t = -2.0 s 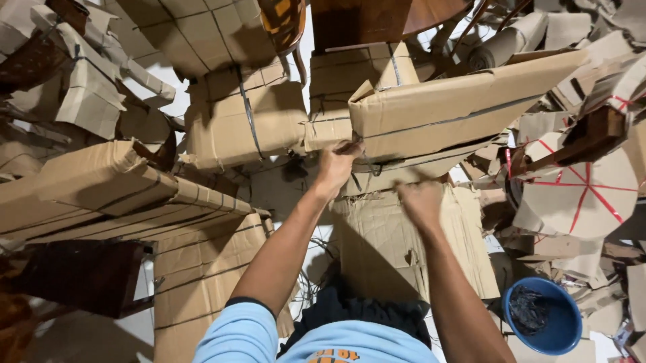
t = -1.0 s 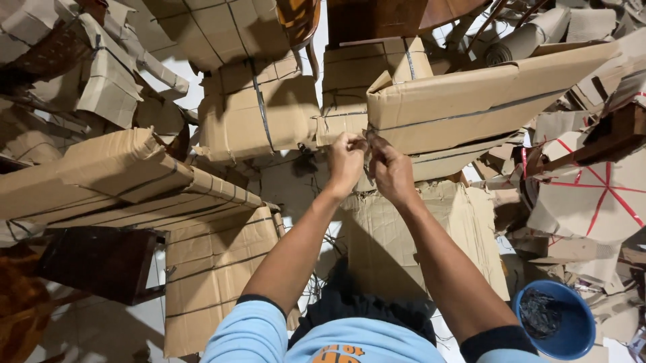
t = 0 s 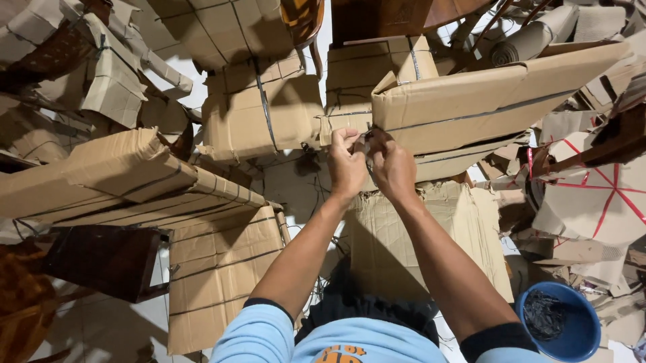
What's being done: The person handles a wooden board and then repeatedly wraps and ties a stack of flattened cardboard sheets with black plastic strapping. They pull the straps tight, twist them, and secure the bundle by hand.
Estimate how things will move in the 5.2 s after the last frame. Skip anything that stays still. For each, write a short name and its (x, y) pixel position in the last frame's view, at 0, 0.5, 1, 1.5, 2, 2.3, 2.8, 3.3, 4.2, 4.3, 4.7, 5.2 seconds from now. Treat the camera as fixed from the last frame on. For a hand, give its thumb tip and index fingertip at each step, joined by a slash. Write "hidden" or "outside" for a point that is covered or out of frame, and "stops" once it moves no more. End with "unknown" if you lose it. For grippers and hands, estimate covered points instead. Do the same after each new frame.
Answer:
black plastic strap: (456, 117) (456, 116) (456, 120) (452, 125) (469, 112) stops
black plastic strap: hidden hidden hidden hidden (322, 248) (322, 248) (322, 248) (320, 241) (340, 249) (344, 245) (388, 254) (443, 234)
left hand: (358, 150)/(356, 133) (362, 144)/(361, 140) (354, 127)/(356, 134) (343, 136)/(347, 146) (355, 335)/(352, 332) (363, 347)/(362, 346) (333, 291)/(334, 295) (316, 270)/(313, 274) (326, 246)/(337, 250) (336, 243)/(349, 246) (381, 246)/(383, 254) (374, 191)/(384, 207)
right hand: (375, 152)/(374, 155) (380, 143)/(374, 138) (408, 129)/(409, 132) (415, 138)/(418, 135) (425, 252)/(421, 245) (422, 269)/(421, 263) (401, 250)/(403, 248) (407, 256)/(408, 254) (400, 250)/(401, 244) (392, 250)/(390, 240) (401, 252)/(395, 257) (529, 245)/(526, 247)

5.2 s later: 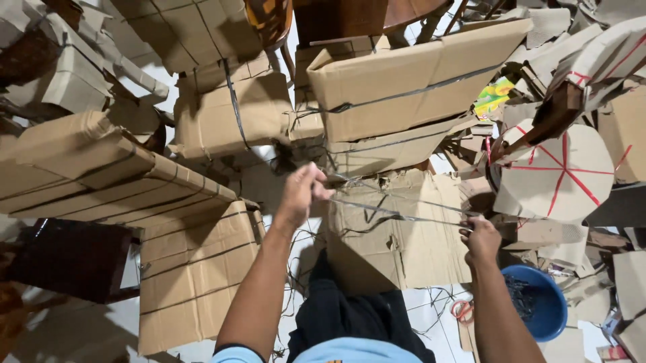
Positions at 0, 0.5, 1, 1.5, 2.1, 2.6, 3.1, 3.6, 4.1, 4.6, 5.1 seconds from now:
black plastic strap: (394, 213) (407, 203) (386, 189) (388, 197) (411, 198) (392, 225) (408, 193) (412, 178) (407, 183) (400, 176) (379, 178)
left hand: (314, 165)/(324, 180) (325, 115)/(337, 129) (407, 205)/(409, 207) (404, 207)/(407, 212) (403, 210)/(418, 220) (409, 178)/(415, 178) (406, 196)/(412, 195) (425, 174)/(425, 179) (415, 183)/(411, 192) (382, 169)/(381, 173) (384, 176)/(382, 180)
right hand: (470, 218)/(468, 220) (497, 208)/(494, 209) (427, 184)/(400, 192) (416, 205)/(408, 209) (420, 212)/(422, 226) (403, 245)/(397, 238) (443, 168)/(427, 174) (410, 192)/(401, 199) (414, 183)/(410, 171) (424, 169)/(421, 175) (383, 177)/(381, 168)

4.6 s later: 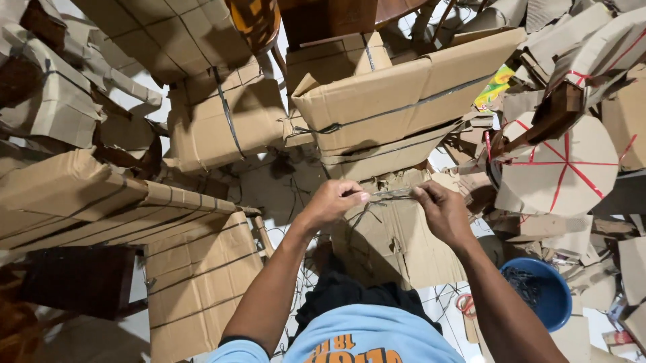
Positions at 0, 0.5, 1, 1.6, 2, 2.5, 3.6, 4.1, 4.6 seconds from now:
black plastic strap: (390, 195) (367, 197) (375, 154) (361, 95) (397, 51) (403, 49) (365, 168) (379, 169) (378, 156)
left hand: (367, 198)/(367, 200) (370, 202)/(369, 206) (334, 164)/(332, 163) (310, 91)/(310, 94) (314, 72)/(312, 81) (307, 105)/(310, 95) (333, 171)/(340, 180) (363, 164)/(371, 174) (360, 156)/(369, 168)
right hand: (411, 193)/(409, 197) (368, 205)/(367, 194) (416, 153)/(413, 151) (410, 105)/(406, 102) (490, 31)/(489, 31) (498, 3)/(494, 6) (384, 186)/(376, 183) (356, 203)/(355, 201) (384, 182)/(383, 171)

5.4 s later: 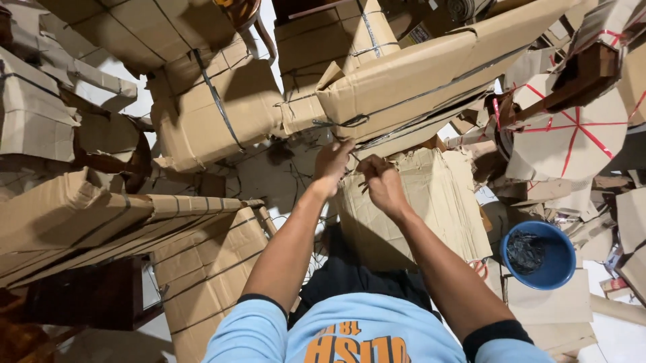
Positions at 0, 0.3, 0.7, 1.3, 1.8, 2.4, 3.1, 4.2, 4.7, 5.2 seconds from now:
black plastic strap: (394, 136) (393, 135) (396, 134) (407, 129) (404, 126) (396, 128) stops
left hand: (351, 140)/(349, 148) (355, 147)/(352, 157) (353, 152)/(353, 163) (354, 145)/(350, 159) (333, 145)/(332, 146) (330, 142)/(329, 142) (342, 142)/(342, 144) (327, 141)/(332, 144) (328, 142)/(330, 143) (335, 156)/(334, 153)
right hand: (363, 170)/(353, 171) (361, 161)/(354, 165) (376, 155)/(373, 149) (361, 140)/(356, 148) (380, 136)/(368, 142) (336, 177)/(334, 178) (350, 179)/(341, 179) (331, 160)/(322, 162) (364, 156)/(351, 151) (341, 165)/(330, 144)

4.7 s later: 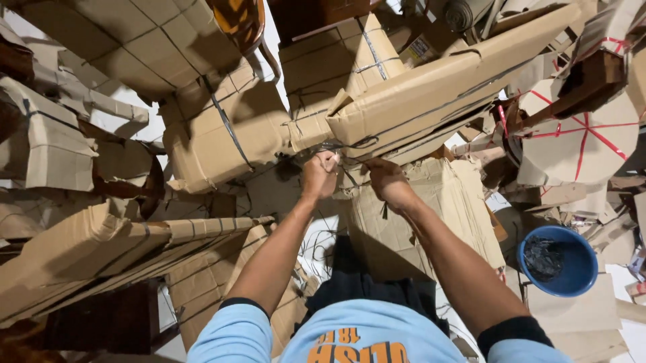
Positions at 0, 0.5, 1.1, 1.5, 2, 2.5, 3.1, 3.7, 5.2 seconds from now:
black plastic strap: (404, 143) (401, 144) (403, 143) (403, 143) (402, 138) (401, 139) (401, 139) (404, 138) (421, 131)
left hand: (336, 157)/(338, 158) (343, 171)/(343, 168) (339, 165)/(341, 165) (337, 165)/(336, 159) (338, 166)/(331, 159) (340, 170)/(341, 163) (340, 171)/(343, 164) (345, 173)/(345, 165) (382, 234)/(376, 225)
right hand: (373, 170)/(360, 166) (351, 181)/(338, 160) (355, 186)/(345, 163) (348, 170)/(342, 156) (344, 163)/(342, 160) (346, 167)/(344, 165) (348, 168)/(346, 168) (349, 165)/(347, 166) (428, 198)/(403, 194)

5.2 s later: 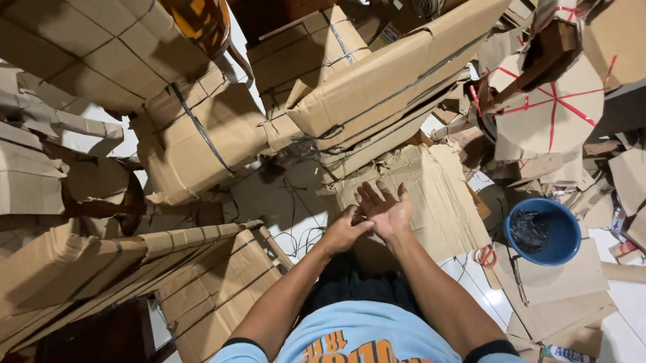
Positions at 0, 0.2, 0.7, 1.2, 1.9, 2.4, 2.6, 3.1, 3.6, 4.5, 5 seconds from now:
left hand: (363, 225)/(357, 217) (368, 226)/(365, 221) (380, 247)/(375, 244) (413, 258)/(413, 261) (425, 296)/(426, 300) (408, 314)/(411, 317) (413, 325)/(408, 326) (403, 329)/(400, 332) (386, 346)/(399, 332) outside/(414, 359) outside
right hand: (403, 185)/(379, 183) (406, 189)/(379, 187) (406, 199)/(379, 197) (434, 214)/(406, 216) (437, 249)/(412, 256) (423, 269)/(398, 276) (421, 274)/(395, 281) (417, 284)/(390, 288) (393, 307)/(381, 300) (413, 348)/(406, 342) (474, 305)/(469, 297)

